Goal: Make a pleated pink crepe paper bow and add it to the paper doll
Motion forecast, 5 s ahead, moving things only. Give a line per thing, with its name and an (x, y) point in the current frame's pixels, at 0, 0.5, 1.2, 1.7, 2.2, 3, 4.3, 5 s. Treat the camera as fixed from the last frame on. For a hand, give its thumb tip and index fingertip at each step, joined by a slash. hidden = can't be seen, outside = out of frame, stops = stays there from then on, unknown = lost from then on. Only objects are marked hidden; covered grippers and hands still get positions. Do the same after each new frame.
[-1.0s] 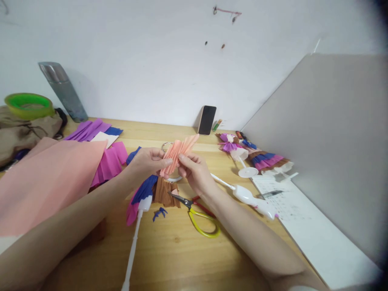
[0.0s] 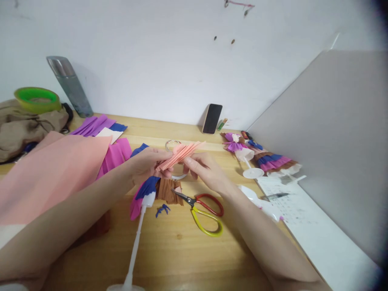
pleated pink crepe paper: (179, 155) (174, 162) (179, 150) (174, 157) (171, 153) (171, 160) stops
left hand: (180, 154)/(173, 167) (177, 155)/(175, 166) (172, 154)/(174, 149) (181, 158)/(178, 162) (178, 157)/(173, 159) (180, 157)/(164, 164) (180, 157)/(169, 160) (174, 145)/(159, 156)
right hand: (181, 158)/(188, 177) (184, 163)/(175, 146) (184, 153)/(177, 159) (178, 154)/(170, 167) (168, 167)/(171, 173) (169, 168)/(167, 176) (175, 158)/(171, 172) (174, 159)/(172, 170)

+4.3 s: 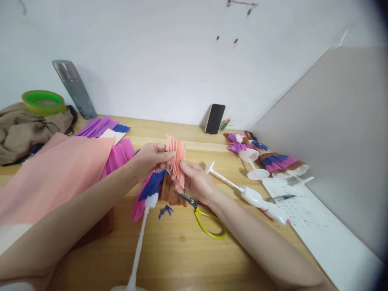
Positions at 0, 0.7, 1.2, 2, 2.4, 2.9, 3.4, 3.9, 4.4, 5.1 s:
pleated pink crepe paper: (177, 161) (176, 159) (177, 161) (176, 165) (175, 151) (179, 159) (177, 164) (179, 172) (175, 160) (171, 155)
red and yellow scissors: (202, 212) (202, 212) (202, 212) (202, 212) (202, 212) (202, 212) (202, 212) (202, 212) (202, 212) (210, 213)
left hand: (183, 158)/(172, 161) (177, 146)/(162, 157) (170, 137)/(169, 156) (178, 164)/(172, 169) (181, 156)/(174, 163) (181, 156)/(172, 166) (184, 165)/(176, 168) (187, 171)/(181, 175) (182, 162)/(175, 165) (178, 152)/(171, 157)
right hand: (178, 159)/(174, 173) (177, 160)/(175, 172) (178, 161)/(172, 173) (174, 165)/(168, 177) (175, 163)/(176, 169) (177, 166)/(177, 173) (176, 171)/(178, 176) (181, 164)/(186, 166) (188, 174)/(191, 178) (222, 220)/(207, 207)

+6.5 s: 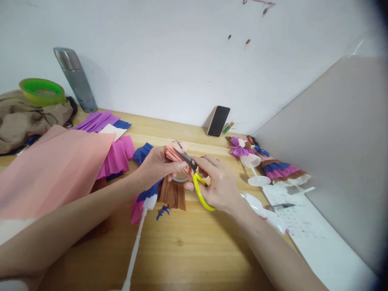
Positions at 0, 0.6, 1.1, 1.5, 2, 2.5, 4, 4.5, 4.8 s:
pleated pink crepe paper: (176, 157) (176, 156) (177, 157) (175, 155) (164, 137) (176, 155) (184, 165) (191, 169) (187, 165)
red and yellow scissors: (196, 172) (198, 174) (198, 174) (205, 174) (200, 213) (189, 213) stops
left hand: (190, 165)/(185, 168) (190, 165)/(187, 167) (190, 165)/(187, 168) (184, 157)/(178, 162) (170, 136)/(161, 141) (182, 159)/(176, 162) (195, 180)/(193, 179) (192, 163)/(188, 168) (188, 158)/(189, 166)
right hand: (182, 180)/(186, 163) (183, 178)/(187, 168) (184, 178)/(186, 169) (193, 178)/(193, 167) (200, 208)/(193, 209) (202, 181)/(207, 191) (194, 171)/(196, 178) (188, 177)/(189, 179) (193, 170)/(192, 179)

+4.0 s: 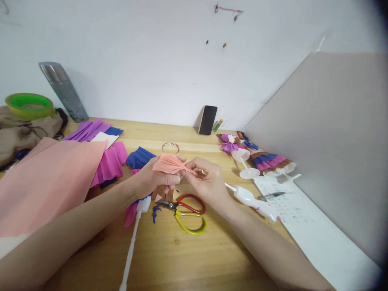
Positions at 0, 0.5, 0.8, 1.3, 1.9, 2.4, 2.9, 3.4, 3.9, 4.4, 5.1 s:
pleated pink crepe paper: (173, 166) (179, 168) (176, 165) (174, 163) (180, 153) (174, 158) (167, 159) (169, 160) (168, 158) (152, 151) (148, 150)
red and yellow scissors: (182, 211) (182, 211) (182, 211) (182, 211) (182, 211) (182, 211) (182, 211) (182, 211) (182, 211) (181, 212) (211, 209)
left hand: (184, 179)/(183, 177) (178, 162)/(177, 168) (174, 158)/(178, 166) (171, 155)/(180, 163) (181, 172)/(178, 175) (187, 164)/(181, 184) (185, 169)/(176, 185) (173, 158)/(178, 161) (172, 158)/(175, 160) (166, 151)/(161, 155) (160, 152)/(157, 154)
right hand: (183, 170)/(186, 177) (177, 177)/(179, 178) (182, 170)/(182, 178) (181, 169)/(181, 176) (190, 161)/(186, 167) (183, 171)/(175, 166) (183, 176)/(172, 164) (194, 157)/(177, 168) (180, 175)/(179, 163) (193, 213)/(184, 205) (212, 226)/(197, 202)

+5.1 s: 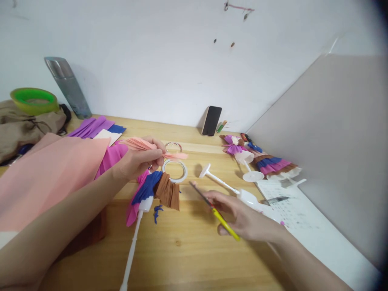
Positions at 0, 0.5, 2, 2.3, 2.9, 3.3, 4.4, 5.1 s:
pleated pink crepe paper: (153, 149) (154, 156) (156, 162) (156, 161) (156, 161) (158, 161) (150, 152) (155, 156)
red and yellow scissors: (215, 211) (211, 183) (204, 190) (204, 190) (203, 189) (203, 187) (188, 219) (188, 214)
left hand: (165, 152)/(162, 153) (168, 165)/(164, 164) (169, 175)/(167, 172) (169, 174)/(166, 171) (168, 172)/(166, 170) (168, 172)/(167, 170) (163, 161)/(162, 160) (167, 164)/(164, 163)
right hand: (215, 229)/(201, 203) (197, 195)/(195, 175) (193, 200)/(190, 180) (193, 200)/(191, 180) (193, 199)/(192, 181) (192, 196)/(192, 180) (198, 216)/(191, 217) (161, 214)/(166, 217)

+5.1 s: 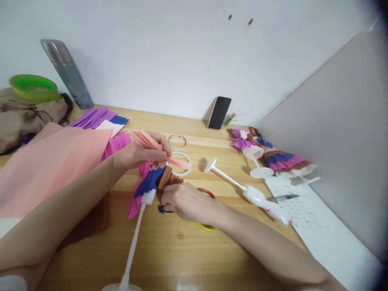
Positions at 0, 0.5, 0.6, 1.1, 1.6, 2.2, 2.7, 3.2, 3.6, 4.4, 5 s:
pleated pink crepe paper: (158, 148) (158, 147) (158, 147) (161, 149) (160, 148) (172, 152) (177, 147) (178, 149) (178, 153) (183, 169) (183, 174)
small blue paper scraps: (162, 209) (172, 196) (175, 196) (193, 173) hidden hidden hidden hidden hidden hidden hidden
left hand: (171, 157)/(168, 156) (171, 156)/(168, 156) (171, 156)/(167, 155) (169, 155)/(166, 154) (170, 154)/(167, 154) (187, 162)/(184, 166) (191, 157)/(185, 166) (189, 156)/(180, 161) (175, 133)/(174, 155) (186, 158)/(187, 158) (184, 159)/(188, 161)
right hand: (164, 207)/(168, 210) (181, 196)/(174, 200) (182, 189)/(173, 195) (186, 163)/(196, 171) (188, 164)/(176, 158) (179, 171)/(179, 153) (183, 165)/(182, 161) (183, 164)/(189, 171) (181, 166)/(188, 172) (188, 180)/(185, 180) (188, 177)/(175, 177)

